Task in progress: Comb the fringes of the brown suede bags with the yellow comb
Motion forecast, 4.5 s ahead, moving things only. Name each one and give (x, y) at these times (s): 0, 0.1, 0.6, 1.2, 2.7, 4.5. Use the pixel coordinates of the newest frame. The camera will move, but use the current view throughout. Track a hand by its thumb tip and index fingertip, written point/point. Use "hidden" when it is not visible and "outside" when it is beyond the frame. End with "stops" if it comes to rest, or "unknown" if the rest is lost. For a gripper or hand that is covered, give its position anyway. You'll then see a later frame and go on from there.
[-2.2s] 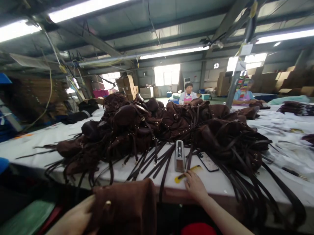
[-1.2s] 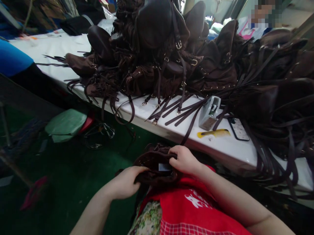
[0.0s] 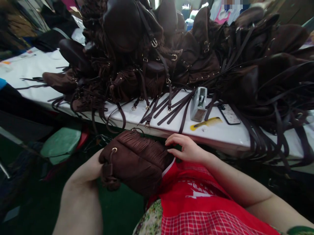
brown suede fringed bag: (137, 162) (135, 171) (152, 180) (154, 184) (168, 182) (169, 180)
yellow comb: (206, 123) (206, 123) (206, 123) (206, 123) (210, 128) (177, 144)
left hand: (125, 163)/(127, 148) (126, 168)/(131, 153) (150, 174)/(153, 161) (162, 155)/(161, 155) (178, 164)/(181, 166) (183, 162)/(184, 170)
right hand: (170, 153)/(166, 148) (167, 157)/(161, 145) (159, 174)/(153, 152) (167, 186)/(169, 180) (200, 128)/(204, 128) (182, 146)/(185, 150)

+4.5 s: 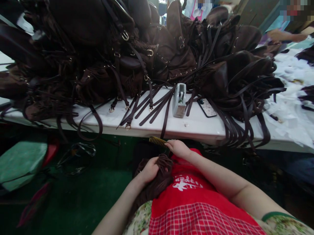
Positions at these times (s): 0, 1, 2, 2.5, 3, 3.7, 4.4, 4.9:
brown suede fringed bag: (153, 181) hidden (144, 179) hidden hidden (146, 175) (140, 176) (147, 175)
yellow comb: (161, 142) (165, 151) (155, 154) (146, 162) (153, 150) (159, 140) (158, 154) (162, 149)
right hand: (166, 144)/(169, 147) (167, 152)/(170, 154) (159, 167)/(156, 163) (154, 172)/(153, 167) (163, 160)/(158, 160) (165, 150)/(162, 148) (163, 156)/(164, 156) (165, 152)/(167, 153)

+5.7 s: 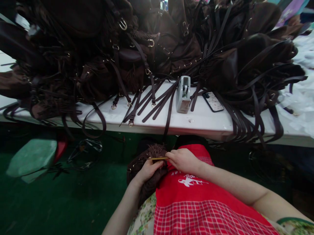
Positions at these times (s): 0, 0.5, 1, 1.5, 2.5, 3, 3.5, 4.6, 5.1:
brown suede fringed bag: (146, 172) (144, 170) (73, 188) (147, 176) (148, 172) (144, 175) (139, 174) (152, 180) (152, 179)
yellow comb: (162, 159) (166, 146) (168, 141) (171, 135) (171, 142) (154, 153) (146, 161) (156, 133) (157, 151)
left hand: (165, 162)/(166, 162) (161, 164)/(162, 171) (47, 159)/(58, 169) (124, 151)/(132, 156) (117, 155)/(126, 155) (116, 156)/(123, 154) (87, 161)/(78, 155) (160, 165)/(163, 158) (159, 155)/(160, 153)
right hand: (168, 160)/(170, 159) (172, 149)/(174, 151) (174, 147)/(170, 147) (168, 147)/(168, 144) (169, 158)/(169, 153) (156, 171)/(155, 157) (154, 177)/(153, 173) (161, 146)/(160, 144) (160, 164)/(169, 163)

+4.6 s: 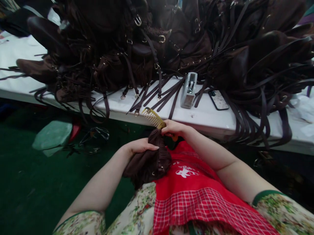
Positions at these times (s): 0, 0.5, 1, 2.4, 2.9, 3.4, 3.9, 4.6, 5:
brown suede fringed bag: (150, 162) (150, 163) (148, 158) (149, 160) (143, 161) (142, 163) (142, 163) (143, 162) (140, 161)
yellow comb: (158, 121) (157, 138) hidden (156, 140) (150, 147) (147, 146) (147, 134) (148, 144) (149, 142)
left hand: (158, 149)/(162, 146) (159, 143)/(159, 141) (155, 138)/(157, 138) (165, 153)/(167, 149) (162, 154)/(166, 152) (166, 159)/(169, 155) unknown
right hand: (161, 133)/(160, 132) (158, 149)/(167, 150) unknown

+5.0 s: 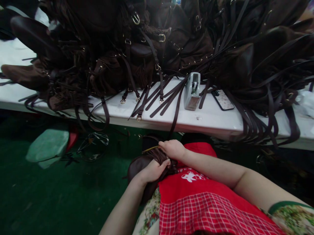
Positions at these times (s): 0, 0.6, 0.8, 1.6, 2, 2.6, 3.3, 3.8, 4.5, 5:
yellow comb: (155, 148) (158, 147) (155, 137) (159, 140) (161, 140) (161, 142) (163, 140) (166, 126) (177, 131) (156, 147)
left hand: (169, 160)/(170, 165) (174, 166)/(179, 166) (183, 177)/(187, 179) (153, 147)/(156, 150) (149, 146)/(151, 148) (148, 146)/(150, 150) (167, 155)/(169, 148) (169, 155)/(169, 156) (165, 153)/(167, 151) (165, 158)/(166, 163)
right hand: (160, 148)/(162, 147) (163, 148)/(165, 146) (156, 142)/(159, 141) (168, 152)/(158, 145) (165, 152)/(165, 149) (166, 154)/(168, 155) (174, 150)/(172, 148) (169, 142)/(165, 136) (177, 145)/(172, 142) (163, 150)/(164, 149)

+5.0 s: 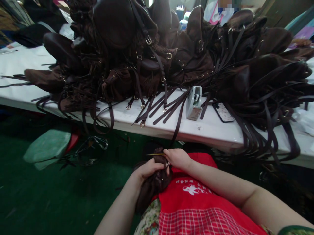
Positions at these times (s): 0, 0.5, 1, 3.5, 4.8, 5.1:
brown suede fringed bag: (153, 180) (149, 184) (152, 186) (153, 180) (150, 178) (149, 176)
yellow comb: (158, 154) (158, 157) (156, 161) (159, 161) (163, 139) (159, 151)
left hand: (167, 166)/(167, 170) (169, 167)/(166, 177) (172, 171)/(168, 182) (177, 168)/(170, 182) (165, 160)/(160, 172) (158, 156)/(154, 169)
right hand: (164, 157)/(166, 157) (162, 158)/(165, 163) (162, 163)/(166, 162) (164, 160)/(167, 161) (165, 141)/(168, 147) (165, 156)/(166, 160)

